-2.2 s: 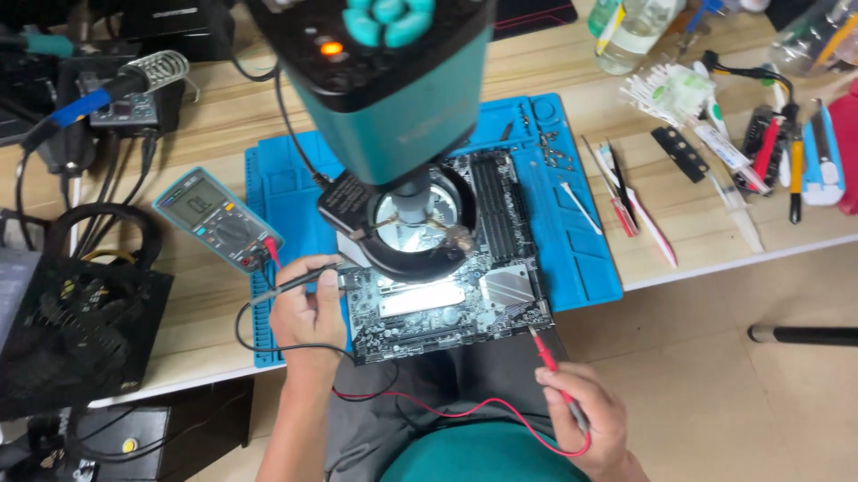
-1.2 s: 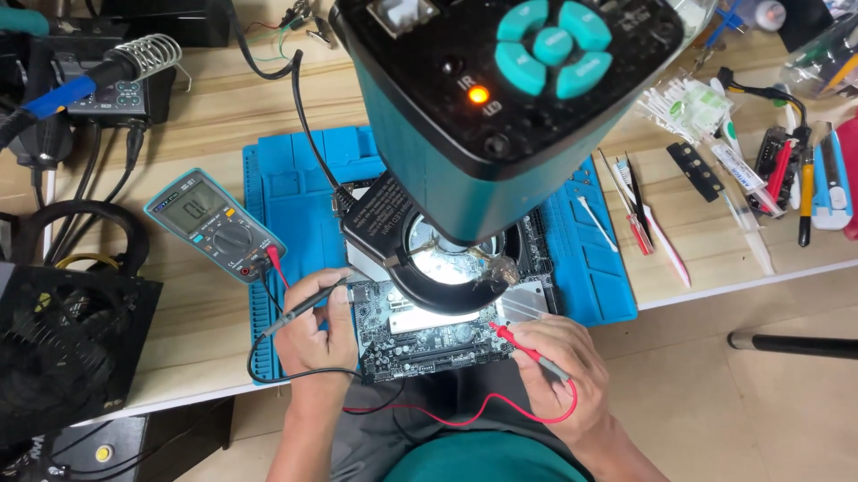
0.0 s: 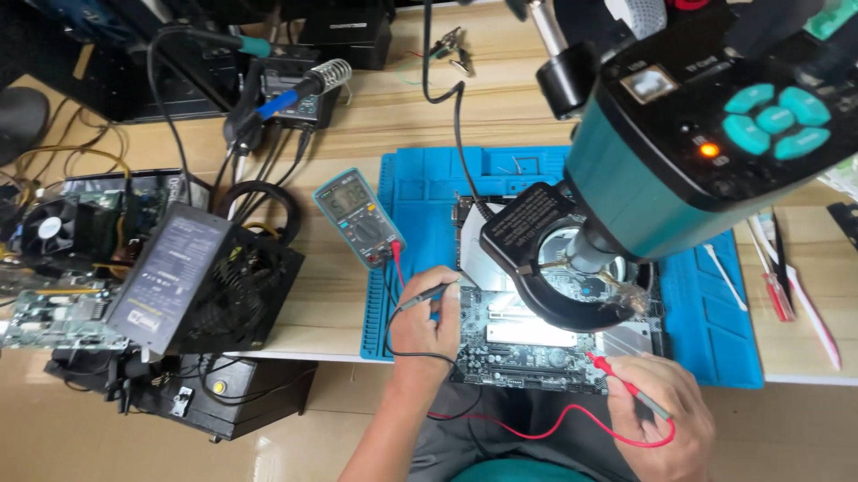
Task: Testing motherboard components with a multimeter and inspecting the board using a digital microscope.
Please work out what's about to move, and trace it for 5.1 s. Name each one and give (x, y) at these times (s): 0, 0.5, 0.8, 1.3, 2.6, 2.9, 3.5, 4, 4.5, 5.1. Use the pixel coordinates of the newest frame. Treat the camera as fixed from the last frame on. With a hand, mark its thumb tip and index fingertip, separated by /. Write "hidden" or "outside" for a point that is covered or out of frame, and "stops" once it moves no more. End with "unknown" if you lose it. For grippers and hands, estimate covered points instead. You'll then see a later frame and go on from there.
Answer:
red multimeter probe: (625, 384) (625, 386) (626, 385) (625, 382) (624, 402) (622, 401) (623, 396) (626, 392) (625, 385) (626, 378)
right hand: (611, 381)/(619, 366) (609, 381)/(619, 365) (608, 379)/(617, 366) (609, 377)/(618, 364) (615, 399)/(615, 385) (610, 393)/(611, 380) (612, 388)/(610, 377) (611, 380)/(610, 368) (606, 380)/(610, 364) (610, 372)/(609, 360)

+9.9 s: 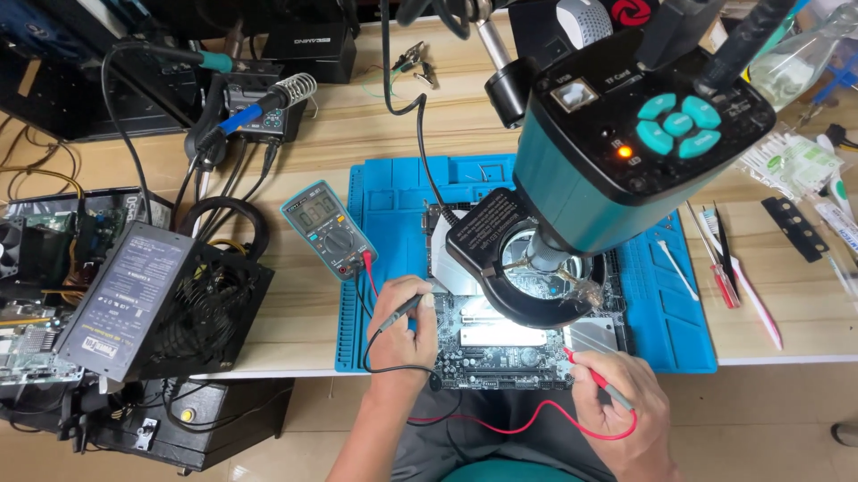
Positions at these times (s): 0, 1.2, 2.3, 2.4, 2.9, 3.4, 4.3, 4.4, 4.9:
red multimeter probe: (597, 379) (596, 379) (594, 386) (595, 385) (595, 385) (594, 386) (634, 362) (633, 346) (601, 295)
right hand: (581, 367)/(579, 359) (580, 366)/(579, 359) (581, 372)/(576, 366) (581, 369)/(576, 365) (578, 370)/(575, 364) (575, 375)/(574, 365) (619, 354)/(615, 343) (621, 340)/(615, 330) (585, 302)/(587, 303)

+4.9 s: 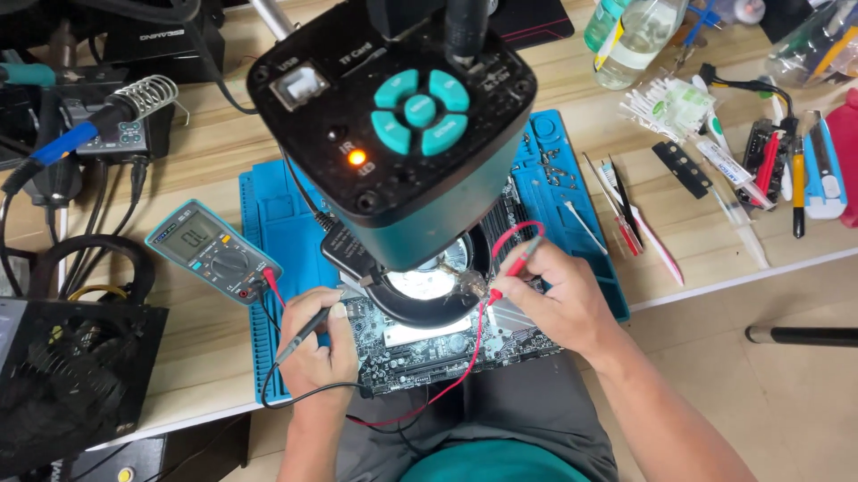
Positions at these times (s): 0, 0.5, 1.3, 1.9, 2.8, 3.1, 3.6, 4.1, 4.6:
red multimeter probe: (513, 270) (495, 271) (491, 293) (504, 291) (509, 290) (509, 289) (506, 297) (520, 332) (523, 360)
right hand: (500, 280)/(502, 280) (493, 286)/(494, 277) (496, 290)/(510, 294) (494, 288)/(512, 291) (492, 288)/(505, 291) (489, 286)/(505, 293) (505, 289)/(527, 302) (497, 329)/(497, 317) (502, 349)/(501, 342)

